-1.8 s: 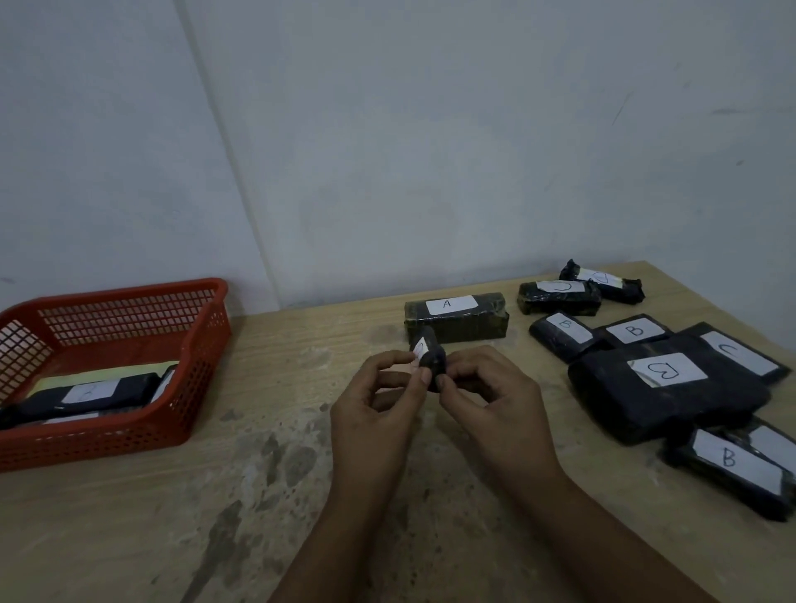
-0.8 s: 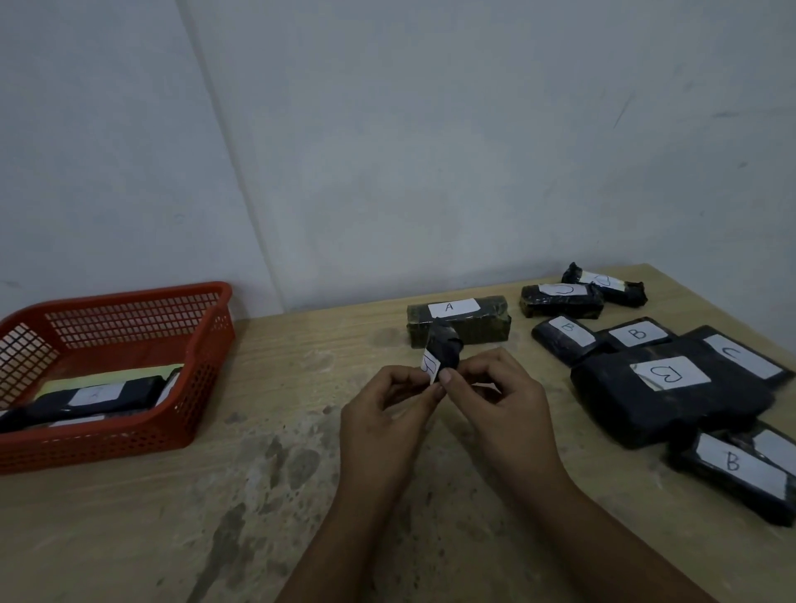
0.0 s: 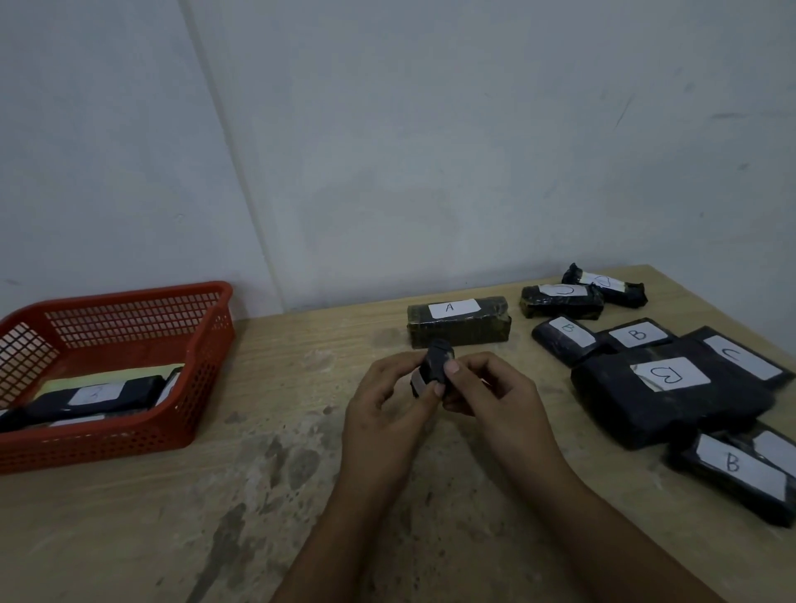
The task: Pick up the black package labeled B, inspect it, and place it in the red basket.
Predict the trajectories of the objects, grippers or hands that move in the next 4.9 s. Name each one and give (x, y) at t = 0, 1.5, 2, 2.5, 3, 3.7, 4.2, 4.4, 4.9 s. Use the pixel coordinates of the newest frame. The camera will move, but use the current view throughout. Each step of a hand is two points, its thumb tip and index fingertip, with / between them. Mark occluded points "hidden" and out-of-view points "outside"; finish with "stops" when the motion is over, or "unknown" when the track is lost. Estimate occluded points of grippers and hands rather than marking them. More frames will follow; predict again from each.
small black package labeled B: (433, 370) (434, 365) (445, 385) (441, 368) (431, 377) (396, 399) (234, 392) (82, 375) outside
left hand: (433, 383)/(429, 351) (426, 378)/(419, 371) (429, 389)/(430, 385) (419, 379)/(418, 362) (412, 372)/(417, 349) (383, 396)/(375, 343) (201, 401)/(200, 360) (14, 405)/(35, 385) outside
right hand: (454, 366)/(446, 368) (448, 379)/(449, 374) (456, 373)/(451, 372) (469, 359)/(463, 351) (448, 382)/(450, 330) (419, 417)/(420, 356) (284, 405)/(278, 366) (155, 385)/(157, 345) outside

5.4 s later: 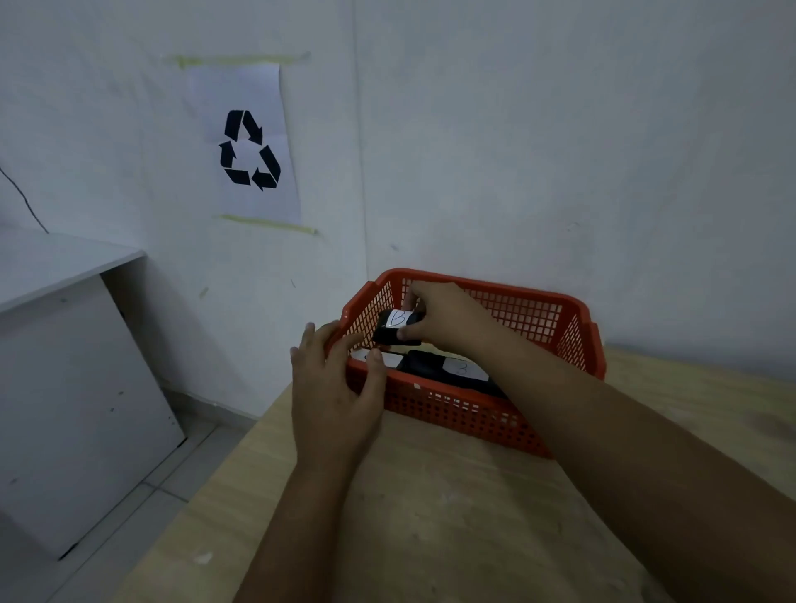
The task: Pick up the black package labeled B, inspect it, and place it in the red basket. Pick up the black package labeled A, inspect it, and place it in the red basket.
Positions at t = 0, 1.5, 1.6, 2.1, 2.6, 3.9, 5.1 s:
small black package labeled B: (397, 327) (394, 346) stops
long black package labeled A: outside outside outside outside outside outside (764, 446)
left hand: (370, 348)/(359, 331) (379, 344)/(387, 331) (378, 344)/(384, 329) (377, 344)/(383, 328) (383, 346)/(389, 325) outside outside
right hand: (400, 335)/(408, 311) (399, 331)/(393, 337) (399, 329)/(394, 334) (416, 305)/(413, 316) (524, 289)/(513, 288) outside outside

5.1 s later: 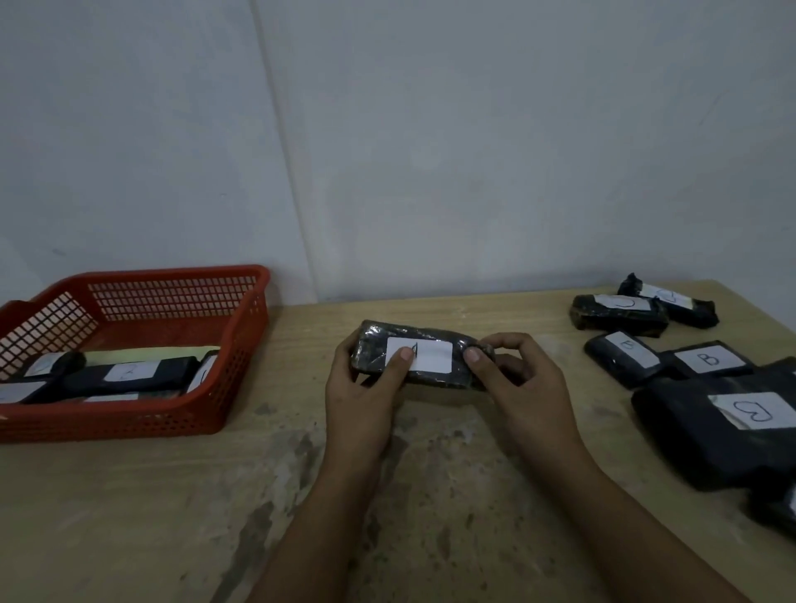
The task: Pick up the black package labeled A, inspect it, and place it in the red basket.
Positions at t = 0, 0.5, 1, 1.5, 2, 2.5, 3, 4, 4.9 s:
long black package labeled A: (420, 356) (420, 336) (430, 308) (446, 315) (441, 328) (444, 351) (457, 361) (469, 376) (465, 332)
left hand: (406, 351)/(380, 328) (402, 341)/(358, 332) (430, 362)/(419, 339) (435, 372)/(426, 358) (431, 364)/(427, 351) (432, 362)/(418, 339) (443, 367)/(431, 348) (449, 358)/(436, 346) (441, 359)/(434, 329)
right hand: (474, 353)/(481, 342) (475, 354)/(483, 343) (461, 366)/(462, 367) (458, 373)/(468, 385) (461, 371)/(467, 370) (457, 369)/(459, 364) (475, 357)/(475, 356) (492, 345)/(502, 333) (481, 358)/(488, 338)

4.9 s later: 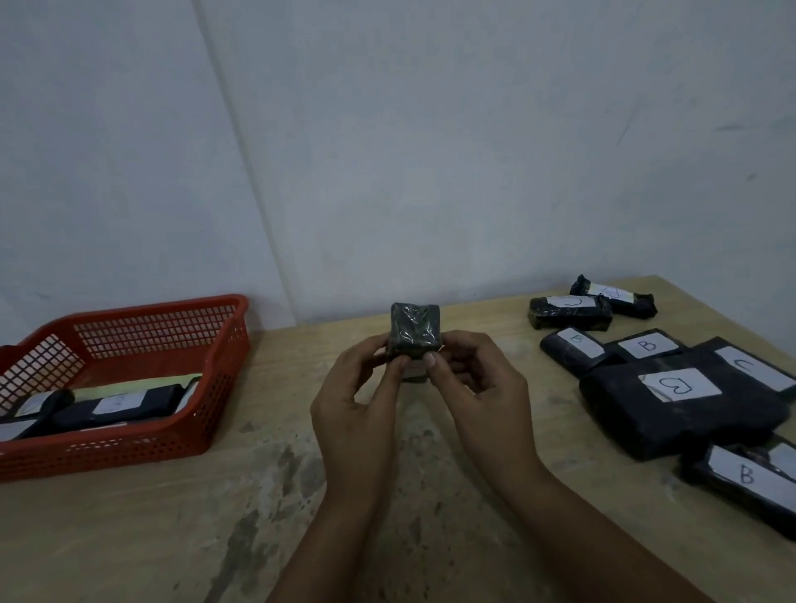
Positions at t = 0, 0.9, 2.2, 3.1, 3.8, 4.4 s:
long black package labeled A: (415, 336) (411, 334) (418, 311) (415, 337) (412, 347) (412, 362)
left hand: (399, 362)/(390, 336) (403, 373)/(403, 370) (409, 374)/(404, 364) (405, 371)/(397, 363) (403, 370)/(399, 361) (402, 368)/(393, 356)
right hand: (434, 358)/(438, 340) (433, 367)/(434, 363) (433, 369)/(436, 374) (427, 365)/(439, 361) (428, 369)/(440, 359) (425, 371)/(431, 363)

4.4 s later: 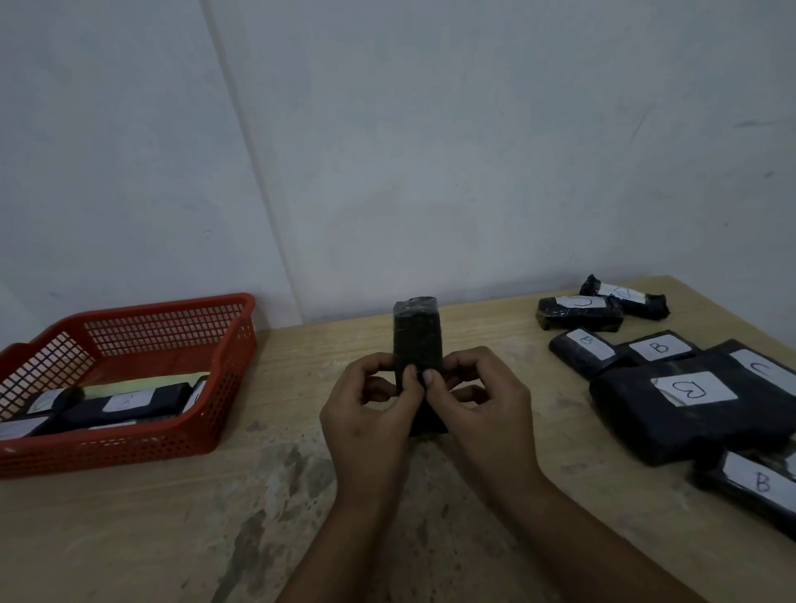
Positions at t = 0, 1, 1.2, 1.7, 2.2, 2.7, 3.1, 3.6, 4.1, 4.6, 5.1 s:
long black package labeled A: (419, 364) (423, 351) (423, 346) (426, 324) (405, 320) (420, 321) (425, 332) (414, 340) (417, 356) (434, 367) (428, 374)
left hand: (410, 370)/(401, 358) (423, 370)/(396, 342) (425, 371)/(398, 335) (410, 358)/(390, 357) (400, 369)/(394, 364) (417, 371)/(402, 373) (415, 378)/(413, 384) (407, 372)/(400, 364) (411, 365)/(388, 344) (423, 375)/(411, 357) (410, 369)/(405, 355)
right hand: (432, 373)/(439, 366) (447, 367)/(446, 348) (445, 368)/(442, 346) (440, 377)/(437, 353) (430, 378)/(439, 356) (444, 370)/(442, 376) (443, 370)/(446, 380) (434, 378)/(443, 380) (438, 376)/(441, 380) (454, 359)/(454, 357) (443, 369)/(451, 352)

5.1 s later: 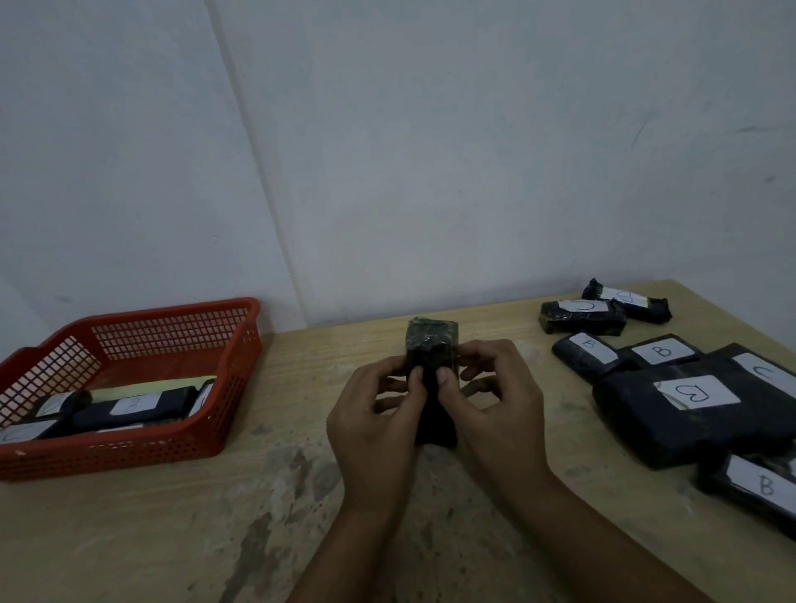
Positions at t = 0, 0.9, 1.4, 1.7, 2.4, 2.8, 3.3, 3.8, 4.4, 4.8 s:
long black package labeled A: (433, 378) (433, 350) (410, 336) (432, 329) (430, 335) (412, 350) (423, 348) (417, 354) (421, 366) (433, 378)
left hand: (414, 373)/(410, 358) (418, 372)/(407, 351) (377, 354)/(386, 359) (396, 371)/(396, 361) (415, 380)/(412, 377) (399, 370)/(393, 361) (414, 373)/(402, 359) (406, 371)/(402, 360) (406, 367)/(383, 347) (416, 374)/(415, 359)
right hand: (447, 372)/(455, 355) (451, 371)/(452, 359) (438, 389)/(433, 372) (438, 370)/(441, 374) (444, 381)/(447, 387) (434, 392)/(440, 398) (441, 373)/(442, 373) (433, 381)/(444, 376) (440, 376)/(443, 378) (449, 366)/(457, 359)

